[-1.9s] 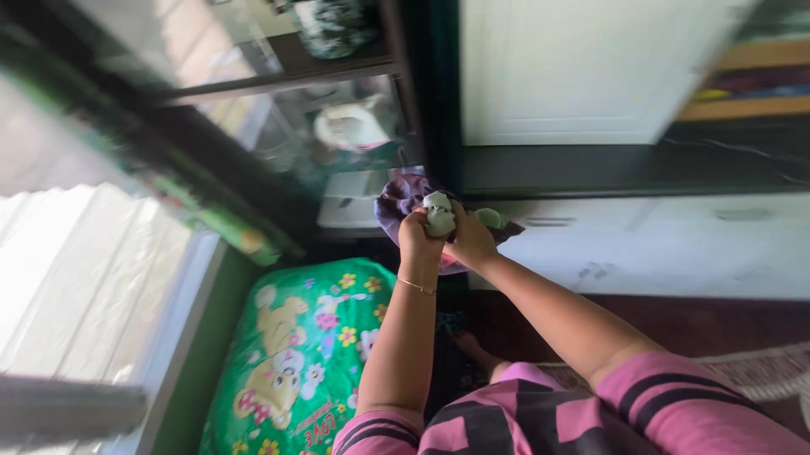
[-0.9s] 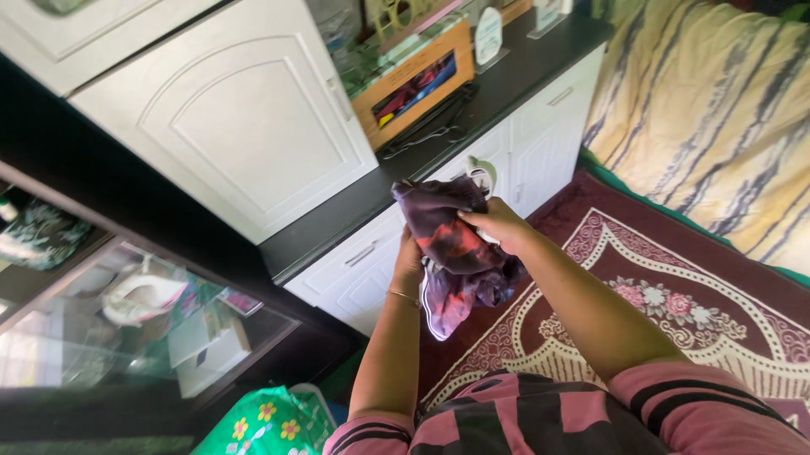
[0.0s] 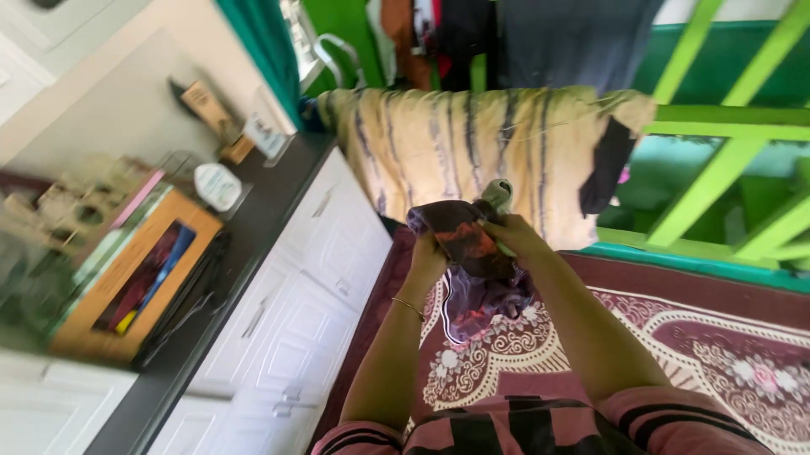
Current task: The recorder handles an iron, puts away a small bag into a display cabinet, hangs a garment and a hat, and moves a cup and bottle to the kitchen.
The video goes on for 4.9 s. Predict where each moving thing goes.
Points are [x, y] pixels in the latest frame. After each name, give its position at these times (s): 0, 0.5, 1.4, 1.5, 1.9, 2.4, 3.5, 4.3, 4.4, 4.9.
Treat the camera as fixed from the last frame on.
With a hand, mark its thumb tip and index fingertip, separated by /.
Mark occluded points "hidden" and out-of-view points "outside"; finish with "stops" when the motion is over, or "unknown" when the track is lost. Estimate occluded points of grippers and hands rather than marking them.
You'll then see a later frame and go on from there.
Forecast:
maroon patterned garment with striped trim: [471, 263] [597, 234] outside outside outside outside outside hidden hidden outside
left hand: [456, 237]/[458, 229] [539, 177]/[542, 182] outside outside outside outside unknown
right hand: [480, 220]/[477, 227] [692, 204]/[686, 212] outside outside outside outside outside outside outside outside

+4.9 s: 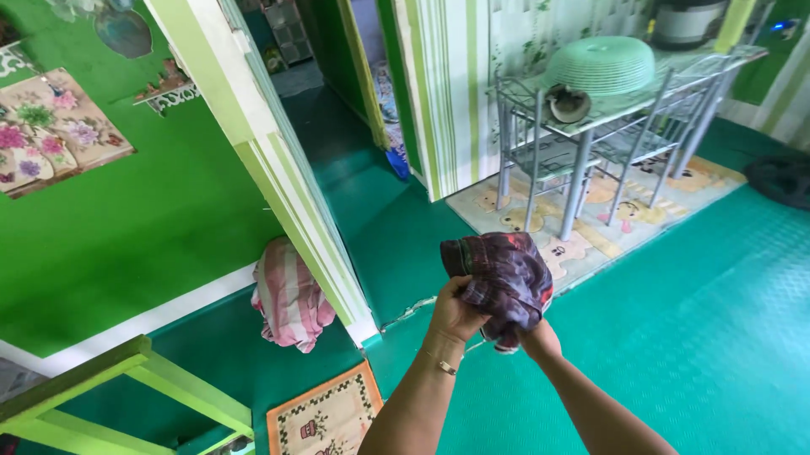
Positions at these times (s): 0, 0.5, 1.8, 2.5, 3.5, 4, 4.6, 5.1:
maroon patterned garment with striped trim: [504, 281] [437, 200] [350, 107] [354, 74] [372, 43] [413, 25] [411, 27] [421, 9]
crumpled white tissue: hidden [464, 216] [385, 121] hidden hidden hidden hidden hidden
left hand: [468, 277]/[487, 263] [396, 221]/[407, 210] [340, 106]/[343, 104] [344, 71]/[348, 69] [366, 33]/[371, 34] [408, 8]/[409, 6] [427, 6]/[431, 3] outside
right hand: [507, 324]/[515, 314] [464, 186]/[454, 191] [376, 115]/[375, 117] [370, 66]/[373, 70] [383, 42]/[382, 41] [428, 32]/[429, 32] [428, 11]/[435, 6] outside

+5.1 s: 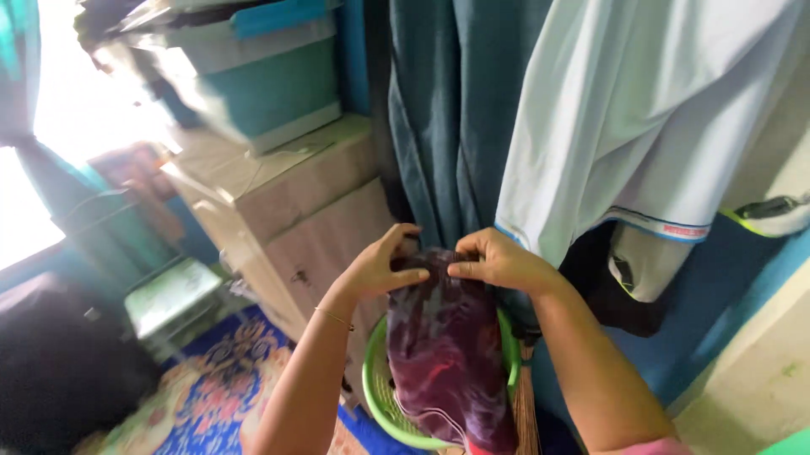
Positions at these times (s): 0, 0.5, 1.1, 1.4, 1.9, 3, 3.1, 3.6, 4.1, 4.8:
maroon patterned garment with striped trim: [445, 348] [456, 291] [560, 168] [522, 189] outside outside outside outside [712, 37] [712, 37]
left hand: [427, 271]/[415, 231] [483, 189]/[491, 193] outside outside [731, 60]/outside outside outside outside outside [500, 249]/[496, 216]
right hand: [449, 279]/[456, 277] [439, 319]/[456, 237] [471, 268]/[502, 208] [493, 220]/[525, 173] outside unknown

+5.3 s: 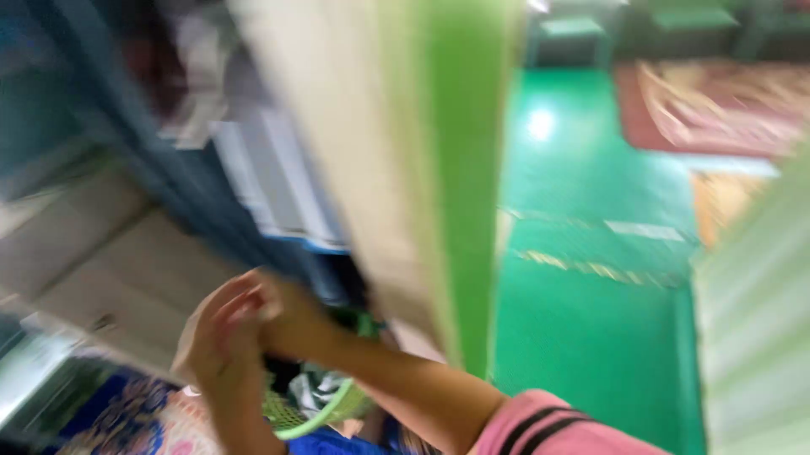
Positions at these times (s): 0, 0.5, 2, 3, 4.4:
left hand: [246, 304]/[238, 281] [491, 288]/[499, 266] unknown
right hand: [238, 318]/[230, 298] [425, 342]/[403, 319] unknown

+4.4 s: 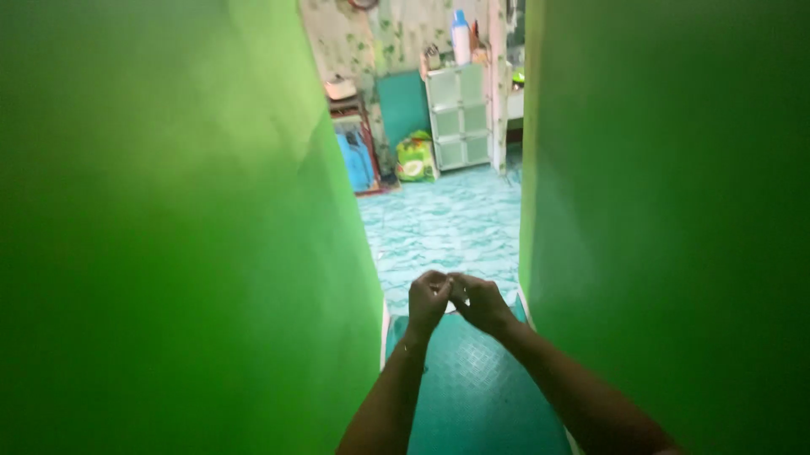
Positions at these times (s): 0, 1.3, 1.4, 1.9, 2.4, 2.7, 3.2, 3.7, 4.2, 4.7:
crumpled white tissue: [456, 296] [403, 110] [399, 104] [359, 98] [329, 107] [318, 107] [315, 134] hidden hidden hidden
left hand: [451, 271]/[446, 272] [400, 109]/[400, 109] [397, 104]/[397, 104] [358, 100]/[357, 98] [324, 109]/[323, 108] [315, 107]/[314, 107] [304, 121]/[303, 120] [303, 130]/[300, 130] [282, 121]/[271, 124] [335, 127]/[332, 134]
right hand: [449, 282]/[449, 275] [401, 111]/[402, 111] [397, 106]/[398, 104] [359, 100]/[360, 99] [329, 105]/[329, 105] [318, 106]/[318, 107] [317, 132]/[316, 135] [312, 142]/[312, 146] [283, 111]/[278, 114] [315, 113]/[317, 119]

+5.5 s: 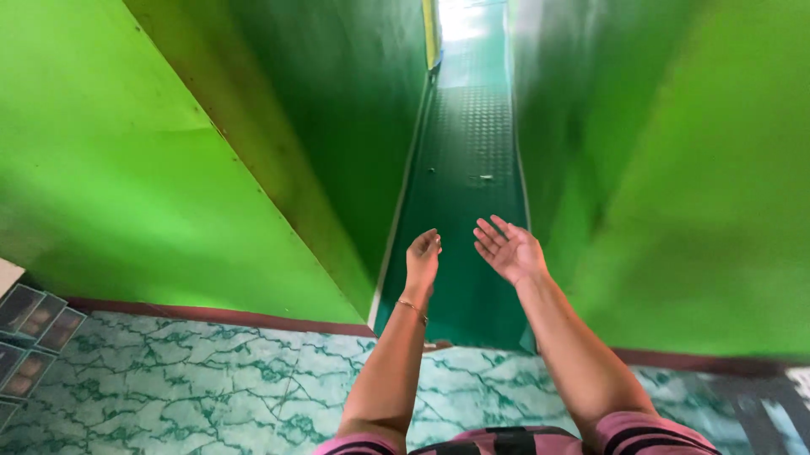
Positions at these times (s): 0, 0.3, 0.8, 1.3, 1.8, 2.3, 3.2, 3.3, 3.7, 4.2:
left hand: [438, 237]/[438, 230] [408, 175]/[412, 175] [410, 132]/[413, 128] [445, 67]/[448, 68] [480, 6]/[484, 8] outside outside outside outside outside
right hand: [508, 223]/[493, 217] [457, 178]/[447, 177] [442, 135]/[431, 130] [482, 69]/[475, 67] [479, 6]/[474, 11] outside outside outside outside outside

